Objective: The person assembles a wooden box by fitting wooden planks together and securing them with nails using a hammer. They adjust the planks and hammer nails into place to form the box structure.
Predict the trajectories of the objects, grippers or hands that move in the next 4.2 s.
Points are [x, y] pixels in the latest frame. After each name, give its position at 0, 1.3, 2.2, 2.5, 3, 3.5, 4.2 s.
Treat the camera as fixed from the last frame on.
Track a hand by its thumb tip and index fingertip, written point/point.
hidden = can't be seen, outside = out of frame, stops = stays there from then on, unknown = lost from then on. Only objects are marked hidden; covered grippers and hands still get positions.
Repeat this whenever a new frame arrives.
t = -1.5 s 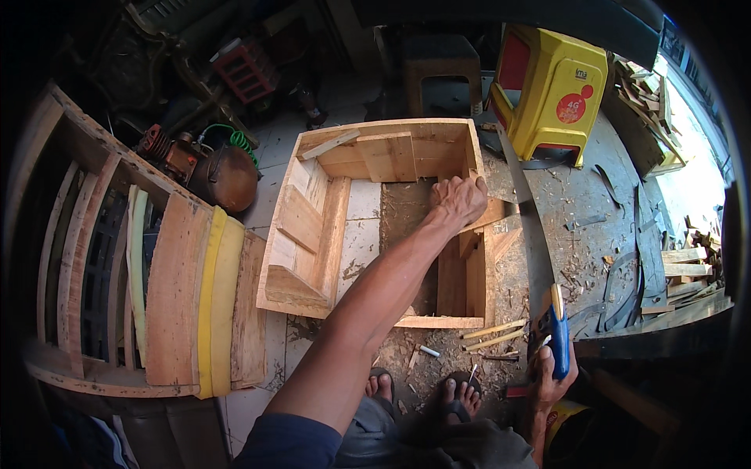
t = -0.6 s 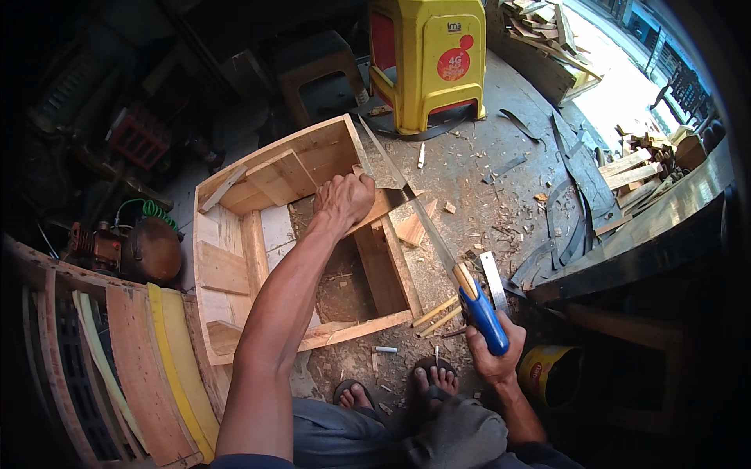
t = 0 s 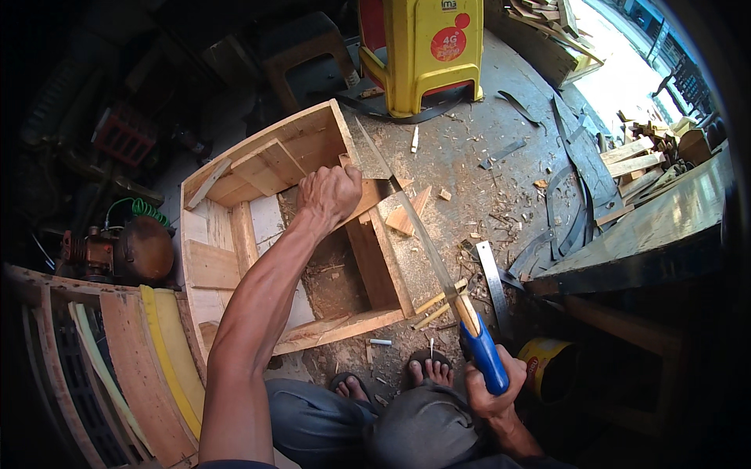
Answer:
hand saw with blue handle: [440, 270] [454, 291] [430, 253] [456, 300] [436, 259] [410, 196] [459, 301]
right hand: [470, 371]/[478, 373] [485, 378]/[488, 377] [462, 345]/[464, 342] [484, 383]/[487, 382] [464, 345]/[466, 340] [450, 310]/[457, 314] [482, 377]/[481, 366]

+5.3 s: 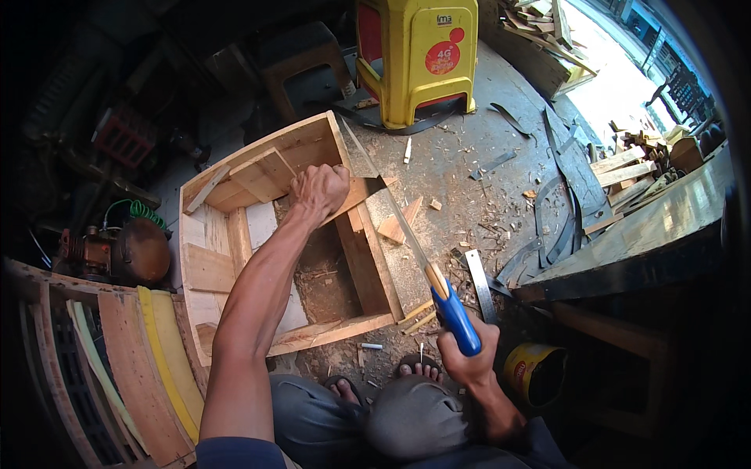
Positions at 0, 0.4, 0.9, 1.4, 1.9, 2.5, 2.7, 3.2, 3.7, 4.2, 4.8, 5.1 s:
hand saw with blue handle: [417, 249] [413, 239] [449, 302] [440, 272] [407, 210] [417, 269] [406, 223] [409, 215] [438, 288] [422, 265] [440, 236] [444, 238]
angled wooden brace piece: [353, 193] [352, 190] [360, 189] [361, 188] [358, 188] [341, 185] [351, 181] [338, 170] [355, 182] [351, 184] [351, 188] [345, 245]
left hand: [342, 164]/[331, 181] [339, 164]/[329, 179] [342, 165]/[331, 179] [346, 162]/[333, 176] [342, 163]/[331, 179] [331, 159]/[320, 175] [339, 157]/[326, 172] [327, 147]/[317, 163] [340, 156]/[329, 172] [339, 161]/[327, 175] [331, 162]/[324, 183] [302, 232]/[338, 230]
right hand: [448, 326]/[452, 329] [447, 320]/[450, 320] [468, 376]/[468, 366] [469, 356]/[467, 341] [438, 303]/[443, 307] [443, 348]/[446, 346] [440, 316]/[447, 320] [443, 304]/[448, 309] [461, 381]/[465, 376] [441, 348]/[445, 342] [449, 312]/[458, 294] [383, 301]/[391, 257]

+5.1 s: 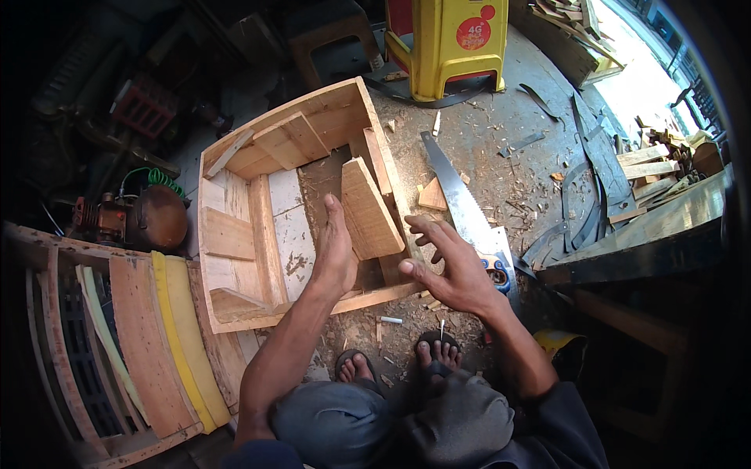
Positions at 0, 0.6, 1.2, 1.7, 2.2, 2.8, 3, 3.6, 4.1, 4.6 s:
angled wooden brace piece: [368, 211] [369, 256] [380, 259] [390, 256] [357, 309] [313, 128] [337, 126] [346, 125] stops
wooden box frame: [305, 208] [305, 208] [305, 208] [305, 208] [305, 208] [305, 208] [305, 208] [305, 208] [305, 208] [297, 230]
left hand: [325, 193]/[361, 197] [361, 264]/[357, 229] [376, 279]/[382, 236] [385, 283]/[384, 233] [348, 323]/[363, 275] [327, 145]/[323, 121] [317, 133]/[325, 117] [325, 133]/[338, 113] [331, 131]/[342, 114] [326, 122]/[340, 107]
right hand: [407, 267]/[416, 223] [400, 273]/[393, 241] [430, 268]/[431, 251] [436, 272]/[434, 255] [411, 348]/[404, 325] [394, 331]/[397, 320] [401, 333]/[402, 321] [401, 333]/[400, 314] [400, 316]/[400, 304] [375, 272]/[397, 223]

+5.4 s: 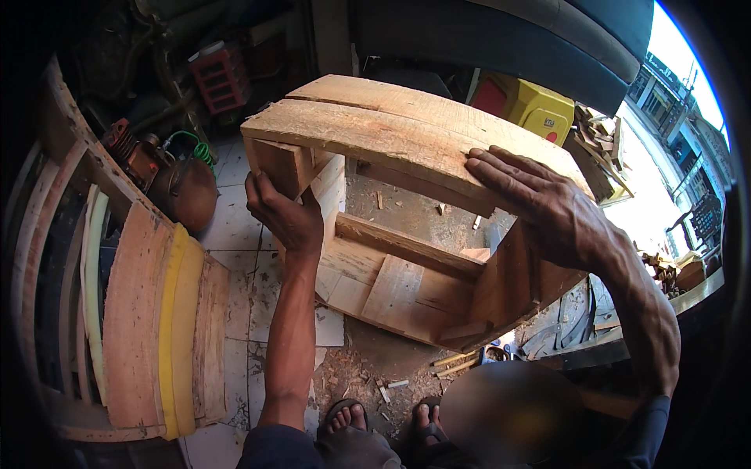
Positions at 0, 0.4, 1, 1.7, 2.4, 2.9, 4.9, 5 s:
angled wooden brace piece: [279, 168] [276, 229] [275, 226] [284, 305] [364, 308] [361, 300] [355, 308] [365, 309]
wooden box frame: [417, 211] [403, 221] [405, 215] [338, 191] [352, 209] [356, 222] stops
claw hammer with wooden handle: hidden hidden hidden hidden hidden hidden [449, 332] [445, 312]
left hand: [300, 181]/[260, 168] [301, 231]/[251, 227] [302, 230]/[245, 221] [274, 282]/[260, 306] [342, 299]/[332, 326] [353, 318]/[348, 316] [325, 331]/[318, 314] [329, 328]/[323, 311]
right hand: [529, 205]/[474, 164] [509, 284]/[471, 236] [508, 310]/[531, 289] [414, 137]/[369, 66] [370, 186]/[313, 161] [364, 319]/[356, 298] [439, 350]/[451, 329] [436, 329]/[443, 314]

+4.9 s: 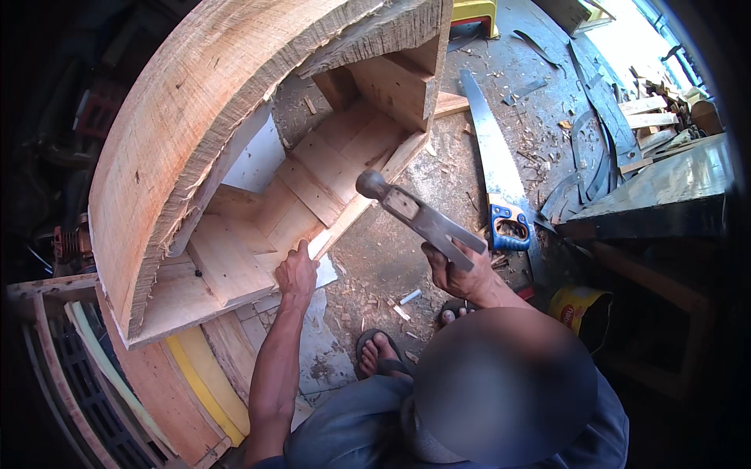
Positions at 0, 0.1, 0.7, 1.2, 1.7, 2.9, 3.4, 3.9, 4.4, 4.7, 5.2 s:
angled wooden brace piece: [338, 226] [346, 222] [344, 218] [340, 216] [346, 211] [344, 212] [349, 216] stops
claw hammer with wooden handle: [432, 229] [424, 199] [418, 243] [449, 284] [447, 283] [447, 283] [447, 283] [443, 287] [430, 280] [375, 250] [361, 252]
small metal nail: hidden hidden hidden hidden hidden hidden [562, 267] [349, 239] [324, 229] stops
left hand: [318, 265]/[304, 252] [320, 260]/[306, 246] [317, 260]/[301, 243] [317, 255]/[303, 235] [317, 250]/[305, 238] [318, 249]/[306, 236] [345, 246]/[323, 221] [359, 237]/[357, 235] [326, 227]/[320, 223] [326, 231]/[323, 227] [328, 231]/[324, 228]
right hand: [432, 250]/[438, 220] [426, 219]/[427, 200] [419, 261]/[428, 251] [504, 297]/[508, 282] [461, 221]/[464, 225] [589, 311]/[589, 313] [575, 278]/[571, 279] [409, 271]/[410, 265] [438, 301]/[443, 284] [387, 276]/[389, 248] [370, 269]/[372, 250]

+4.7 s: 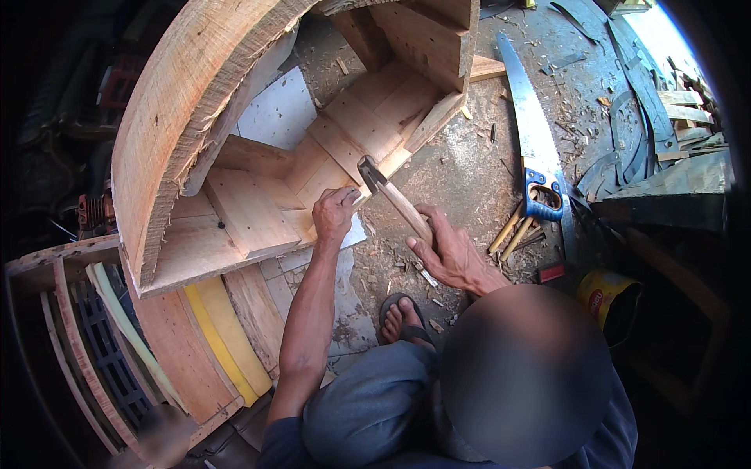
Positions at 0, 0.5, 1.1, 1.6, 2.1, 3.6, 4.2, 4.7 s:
angled wooden brace piece: [385, 171] [385, 171] [379, 172] [376, 175] [360, 186] [363, 181] [372, 170] [368, 173]
claw hammer with wooden handle: [407, 211] [392, 213] [389, 196] [390, 189] [397, 184] [436, 194] [405, 214] [402, 215]
left hand: [358, 191]/[355, 187] [360, 192]/[356, 189] [350, 222]/[340, 202] [349, 221]/[340, 201] [349, 222]/[341, 202] [351, 218]/[344, 204] stops
right hand: [418, 239]/[421, 211] [400, 232]/[404, 212] [398, 223]/[401, 200] [399, 219]/[402, 190] [398, 229]/[404, 201] [402, 223]/[415, 218] [406, 226]/[418, 222] [401, 230]/[416, 228]

